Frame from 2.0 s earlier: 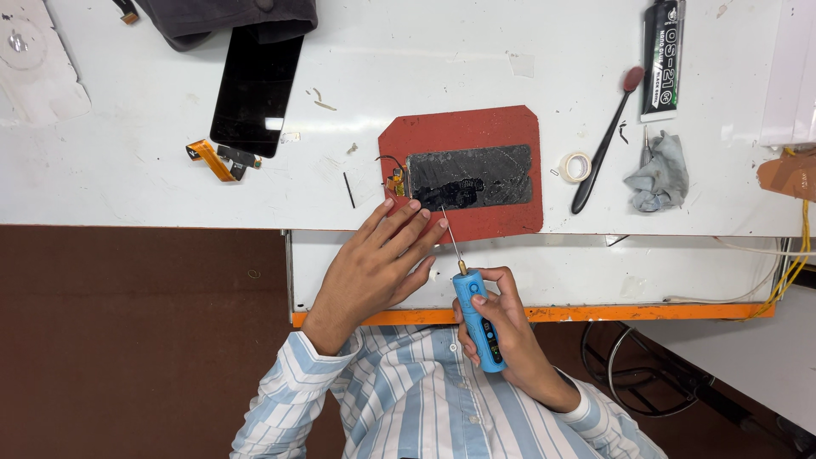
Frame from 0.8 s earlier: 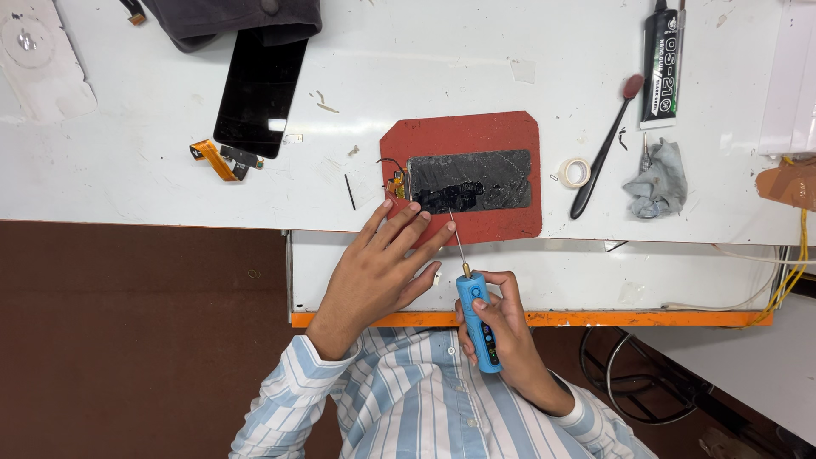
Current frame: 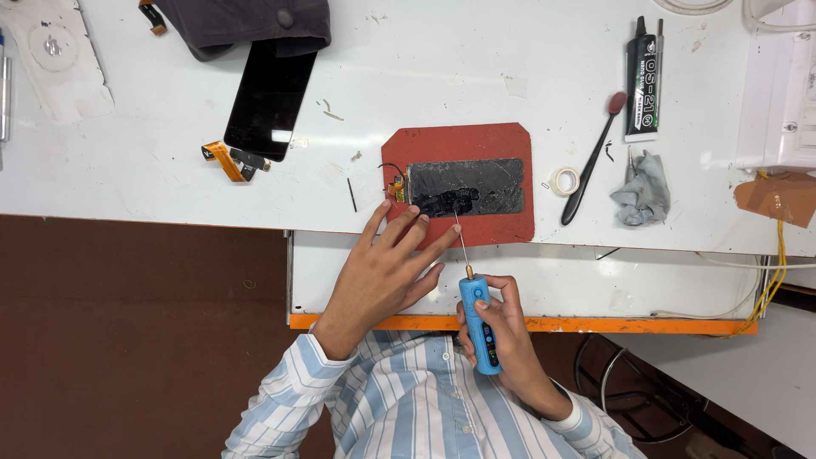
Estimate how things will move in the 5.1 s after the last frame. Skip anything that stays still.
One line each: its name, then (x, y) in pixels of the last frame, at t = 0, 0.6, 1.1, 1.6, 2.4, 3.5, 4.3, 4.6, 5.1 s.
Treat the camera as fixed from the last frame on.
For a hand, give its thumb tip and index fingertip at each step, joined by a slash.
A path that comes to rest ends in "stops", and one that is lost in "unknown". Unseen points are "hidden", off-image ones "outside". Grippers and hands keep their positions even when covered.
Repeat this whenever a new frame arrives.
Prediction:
blue rotary glue remover tool: (479, 324) (476, 322) (485, 318) (478, 323) (481, 323) (489, 317) (499, 307) (507, 299) (508, 297)
left hand: (443, 269)/(457, 230) (452, 276)/(460, 228) (456, 277)/(463, 229) (459, 280)/(462, 228) (458, 277)/(465, 229) (458, 269)/(473, 223) (463, 265)/(477, 222) (459, 266)/(475, 223) (452, 265)/(465, 223)
right hand: (475, 302)/(474, 285) (471, 302)/(472, 283) (483, 297)/(484, 280) (475, 303)/(477, 284) (479, 303)/(481, 285) (488, 295)/(488, 278) (494, 284)/(495, 268) (500, 284)/(505, 263) (497, 282)/(503, 263)

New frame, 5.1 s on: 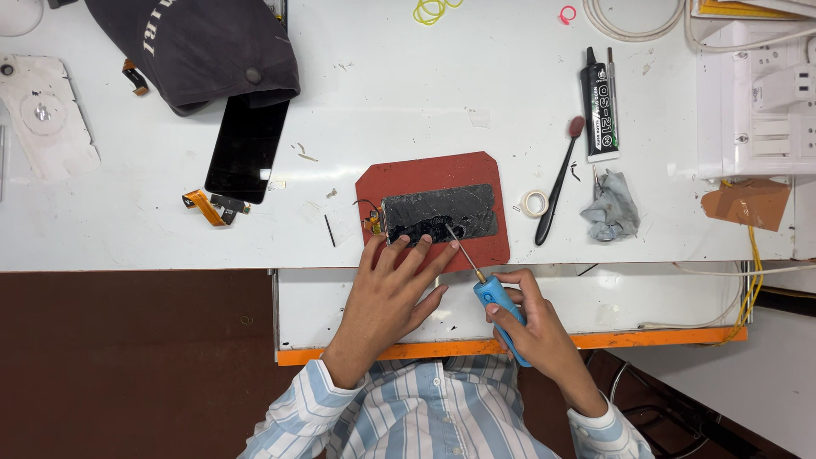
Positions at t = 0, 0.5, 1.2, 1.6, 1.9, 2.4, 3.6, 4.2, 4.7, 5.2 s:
blue rotary glue remover tool: (501, 317) (498, 321) (498, 325) (499, 325) (506, 325) (520, 325) (499, 334) (486, 339) (477, 344) (461, 349)
cracked phone screen: (439, 214) (438, 214) (438, 216) (439, 217) (465, 203) (444, 215) (433, 223) stops
left hand: (442, 289)/(450, 247) (442, 287)/(451, 245) (451, 290)/(463, 246) (453, 296)/(462, 252) (458, 297)/(462, 248) (440, 289)/(446, 247) (447, 310)/(450, 265) (444, 308)/(451, 266) (443, 307)/(449, 266) (438, 303)/(445, 264)
right hand: (488, 303)/(494, 283) (486, 304)/(491, 284) (488, 307)/(493, 286) (489, 310)/(494, 286) (496, 308)/(500, 284) (511, 313)/(511, 283) (489, 321)/(488, 296) (476, 326)/(474, 303) (474, 329)/(464, 309) (465, 331)/(450, 317)

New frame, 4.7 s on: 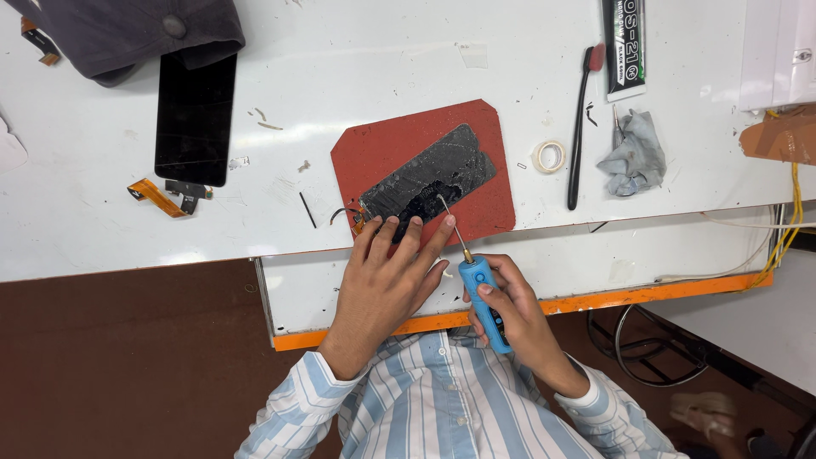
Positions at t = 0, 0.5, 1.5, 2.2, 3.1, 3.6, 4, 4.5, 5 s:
blue rotary glue remover tool: (485, 301) (467, 308) (483, 310) (476, 319) (519, 273) (508, 282) (512, 281) (525, 280) (534, 279)
left hand: (447, 268)/(451, 225) (441, 263)/(446, 223) (455, 250)/(456, 245) (373, 191)/(370, 220) (429, 219)/(418, 171) (413, 231)/(446, 209) (413, 235)/(454, 210) (406, 248)/(457, 213) (400, 250)/(453, 217)
right hand: (481, 287)/(469, 266) (471, 290)/(455, 275) (487, 312)/(466, 277) (476, 323)/(459, 283) (503, 279)/(504, 248) (495, 282)/(494, 254) (498, 279)/(496, 251) (512, 276)/(509, 248) (525, 268)/(520, 242)

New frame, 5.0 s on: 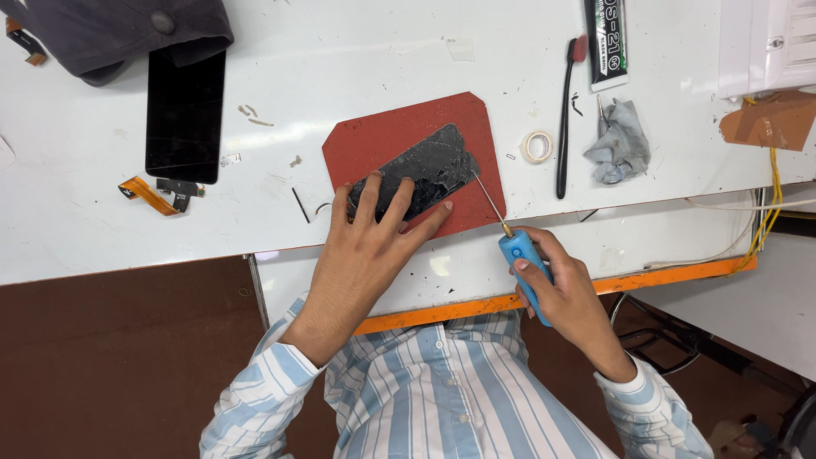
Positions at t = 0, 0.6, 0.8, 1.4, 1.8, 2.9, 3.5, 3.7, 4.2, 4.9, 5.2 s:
blue rotary glue remover tool: (527, 272) (523, 285) (519, 286) (511, 301) (517, 295) (514, 273) (515, 274) (515, 273) (514, 275) (513, 282) (515, 283)
left hand: (394, 247)/(445, 212) (376, 234)/(415, 203) (412, 234)/(430, 202) (468, 238)/(469, 232) (229, 162)/(238, 178) (445, 247)/(452, 212) (449, 248)/(460, 212) (449, 248)/(460, 212) (447, 250)/(463, 214) (424, 241)/(466, 214) (418, 236)/(465, 215)
right hand: (517, 261)/(511, 236) (512, 285)/(506, 248) (509, 292)/(502, 253) (510, 305)/(491, 267) (508, 297)/(498, 263) (499, 272)/(496, 243) (500, 274)/(497, 245) stops

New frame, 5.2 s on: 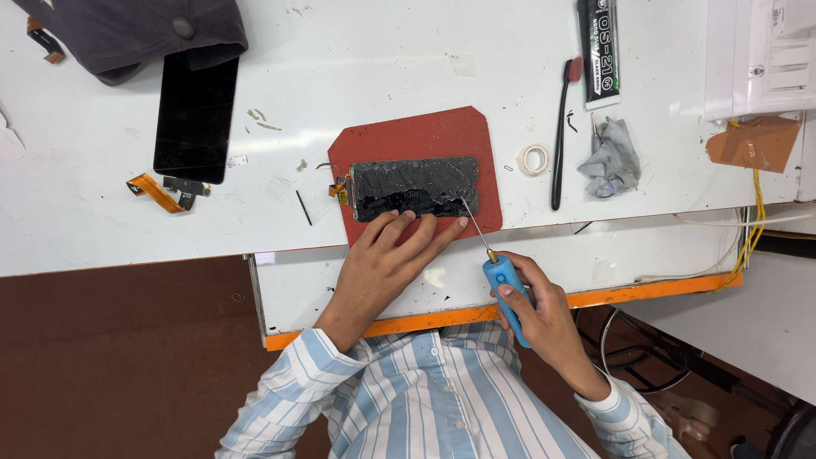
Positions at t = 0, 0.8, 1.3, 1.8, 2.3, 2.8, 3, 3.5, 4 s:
blue rotary glue remover tool: (509, 295) (505, 297) (502, 306) (501, 320) (506, 333) (491, 328) (509, 314) (500, 307) (497, 309)
left hand: (414, 246)/(462, 225) (428, 221)/(430, 204) (469, 250)/(470, 242) (466, 258)/(464, 256) (458, 276)/(457, 278) (150, 203)/(159, 216) (221, 152)/(213, 157) (435, 251)/(444, 220) (437, 262)/(449, 228)
right hand: (500, 288)/(494, 261) (498, 298)/(488, 260) (498, 308)/(484, 268) (506, 324)/(478, 282) (515, 343)/(482, 294) (485, 334)/(471, 300) (501, 310)/(492, 278) (491, 295)/(478, 275) (489, 295)/(477, 274)

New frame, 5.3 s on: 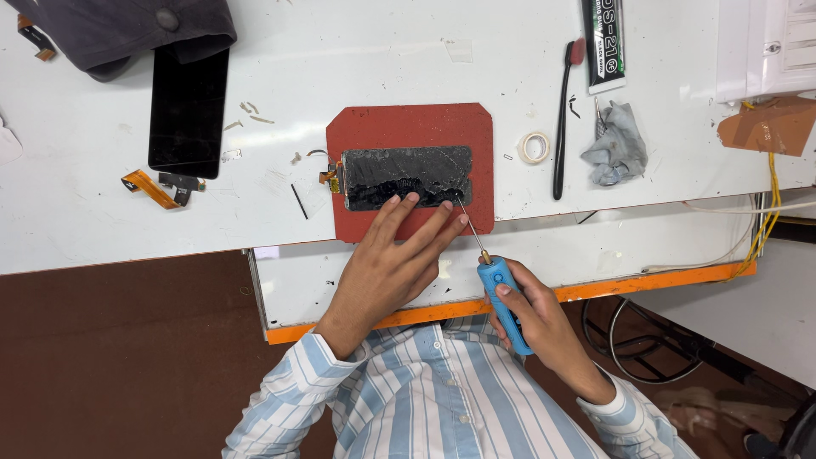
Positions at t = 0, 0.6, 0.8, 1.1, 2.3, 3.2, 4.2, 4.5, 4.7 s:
blue rotary glue remover tool: (505, 302) (503, 305) (503, 307) (505, 313) (492, 317) (495, 314) (541, 286) (540, 287) (533, 291)
cracked phone screen: (407, 179) (407, 180) (407, 180) (407, 181) (403, 182) (404, 181) (410, 178) (417, 175) (424, 172)
left hand: (439, 260)/(464, 223) (432, 266)/(461, 231) (430, 269)/(461, 230) (431, 272)/(464, 230) (439, 280)/(468, 236) (443, 273)/(469, 227) (444, 224)/(428, 142) (421, 217)/(446, 161) (409, 193)/(458, 162)
right hand: (499, 286)/(482, 277) (496, 288)/(477, 284) (498, 290)/(479, 279) (500, 290)/(474, 274) (493, 294)/(467, 272) (497, 290)/(470, 269) (533, 277)/(524, 249) (532, 280)/(523, 249) (524, 287)/(516, 255)

